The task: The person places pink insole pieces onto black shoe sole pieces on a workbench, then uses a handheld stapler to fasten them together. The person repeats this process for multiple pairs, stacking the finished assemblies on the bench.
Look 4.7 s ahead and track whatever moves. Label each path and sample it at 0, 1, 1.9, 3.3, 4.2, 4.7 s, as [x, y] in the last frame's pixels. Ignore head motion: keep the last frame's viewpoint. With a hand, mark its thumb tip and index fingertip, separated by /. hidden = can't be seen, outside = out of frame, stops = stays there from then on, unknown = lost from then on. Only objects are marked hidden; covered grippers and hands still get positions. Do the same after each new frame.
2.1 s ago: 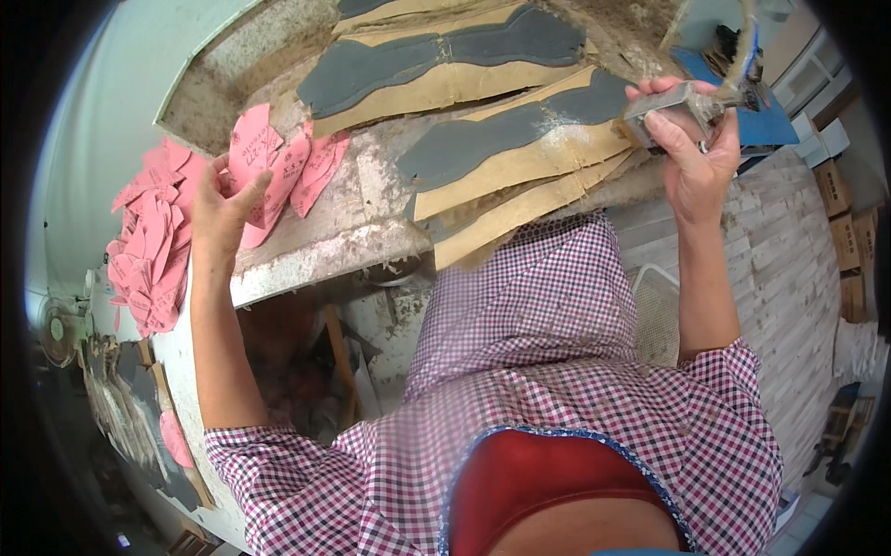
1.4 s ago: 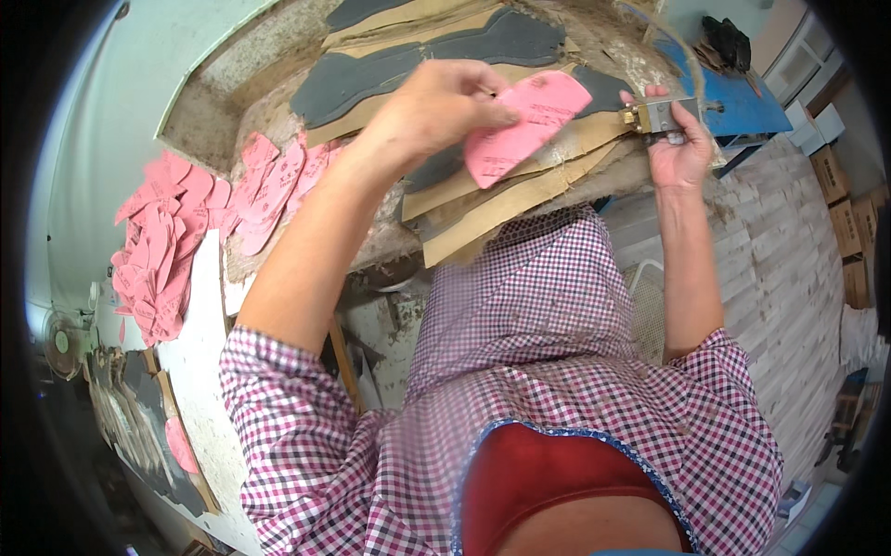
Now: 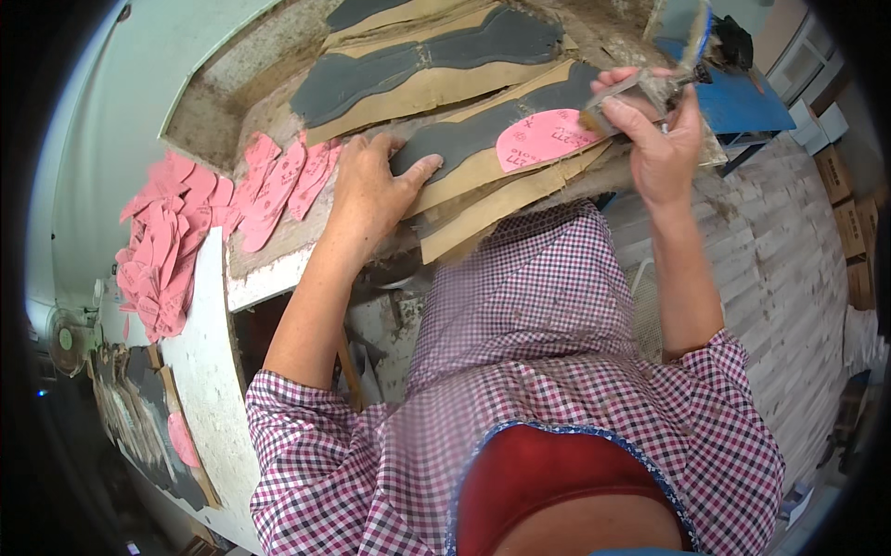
metal glue spray gun with hose: [629, 101] [660, 76] [514, 61] [676, 83] [625, 121] [672, 100]
pink half-moon insert: [548, 140] [556, 144] [532, 151] [554, 141] hidden hidden
black and tan shoe panel: [498, 142] [509, 135] [494, 146] [508, 134] [524, 142] [539, 139]
left hand: [433, 163]/[396, 147] [441, 164]/[430, 129] [445, 168]/[436, 131] [437, 162]/[426, 126] [441, 205]/[471, 186] [453, 209]/[476, 194]
right hand: [613, 101]/[638, 75] [644, 68]/[669, 49] [491, 70]/[529, 30] [676, 72]/[702, 56] [606, 124]/[634, 91] [650, 92]/[673, 76]

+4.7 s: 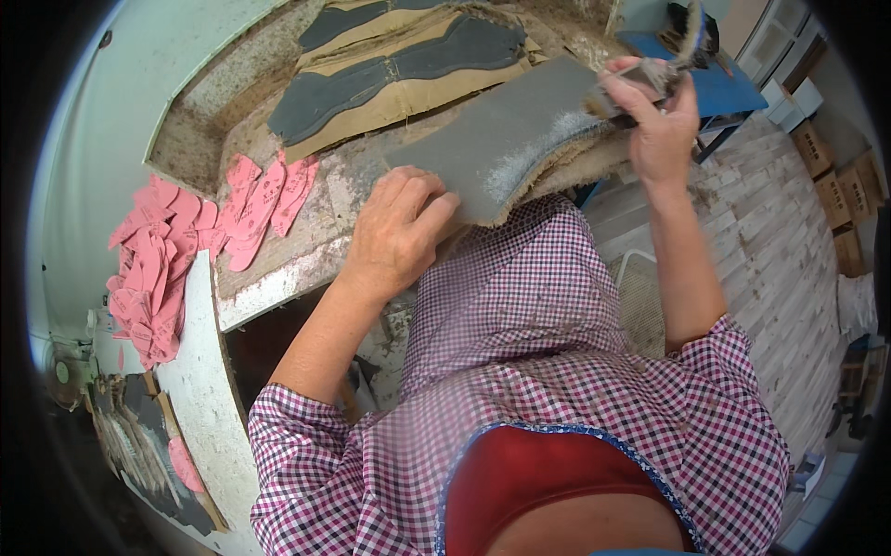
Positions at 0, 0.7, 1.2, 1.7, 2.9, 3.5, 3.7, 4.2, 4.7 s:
metal glue spray gun with hose: [638, 88] [649, 68] [577, 112] [618, 112] [612, 128] [580, 95] [605, 106] [596, 111] [627, 114]
pink half-moon insert: hidden hidden [462, 93] [166, 396] [194, 475] stops
black and tan shoe panel: [508, 139] [506, 137] [438, 95] [146, 410] [171, 455] stops
pink half-moon insert: hidden hidden hidden hidden hidden [253, 196] [239, 205] [246, 165] [521, 159]
left hand: [429, 215]/[450, 198] [432, 219]/[454, 191] [373, 139]/[365, 123] [177, 471]/[172, 470] [224, 214]/[217, 223] [256, 199]/[247, 192] [226, 204]/[222, 202] [231, 174]/[232, 170] [507, 152]/[494, 149]
right hand: [615, 81]/[638, 64] [629, 56]/[650, 44] [590, 101]/[573, 82] [626, 90]/[609, 81] [625, 118]/[608, 101] [566, 107]/[593, 63] [585, 117]/[613, 78] [591, 114]/[614, 78] [636, 99]/[624, 90]

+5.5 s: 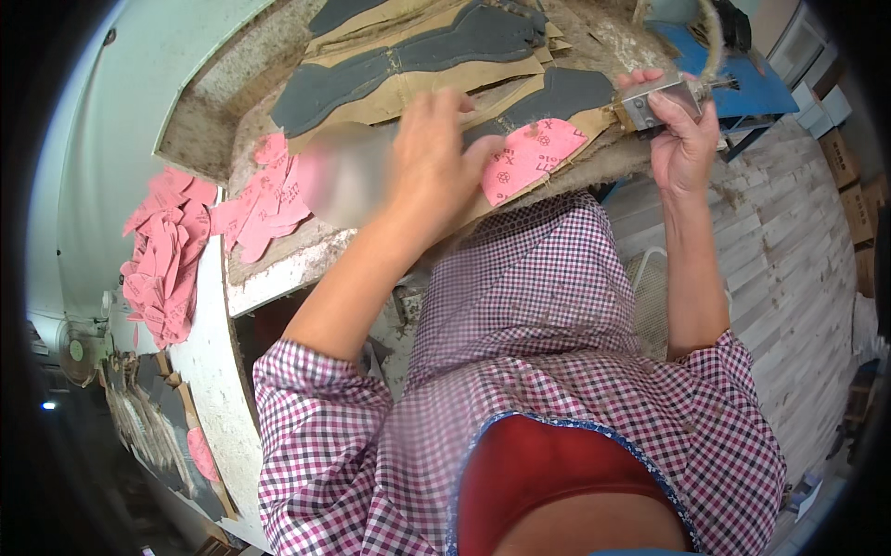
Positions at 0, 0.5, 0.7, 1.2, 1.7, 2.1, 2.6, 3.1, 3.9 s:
metal glue spray gun with hose: [657, 103] [532, 156] [564, 124] [629, 72] [558, 62] [502, 79] [576, 84] [634, 90] [601, 135]
pink half-moon insert: [533, 158] [485, 171] [503, 174] [524, 163] [519, 163] [510, 170] [519, 168] [523, 166] hidden
black and tan shoe panel: [508, 143] [469, 170] [470, 166] [486, 160] [486, 159] [482, 164] [486, 163] [489, 156] [503, 139]
left hand: [493, 142]/[460, 112] [409, 203]/[375, 190] [413, 190]/[387, 180] [421, 189]/[414, 161] [428, 192]/[422, 163] [430, 192]/[421, 163] [430, 194]/[421, 164] [429, 192]/[421, 165] [439, 211]/[461, 197]
right hand: [654, 95]/[664, 75] [517, 171]/[550, 111] [544, 139]/[577, 91] [617, 65]/[643, 40] [534, 63]/[560, 30] [483, 86]/[521, 41] [548, 87]/[583, 56] [620, 84]/[656, 61] [595, 134]/[625, 89]

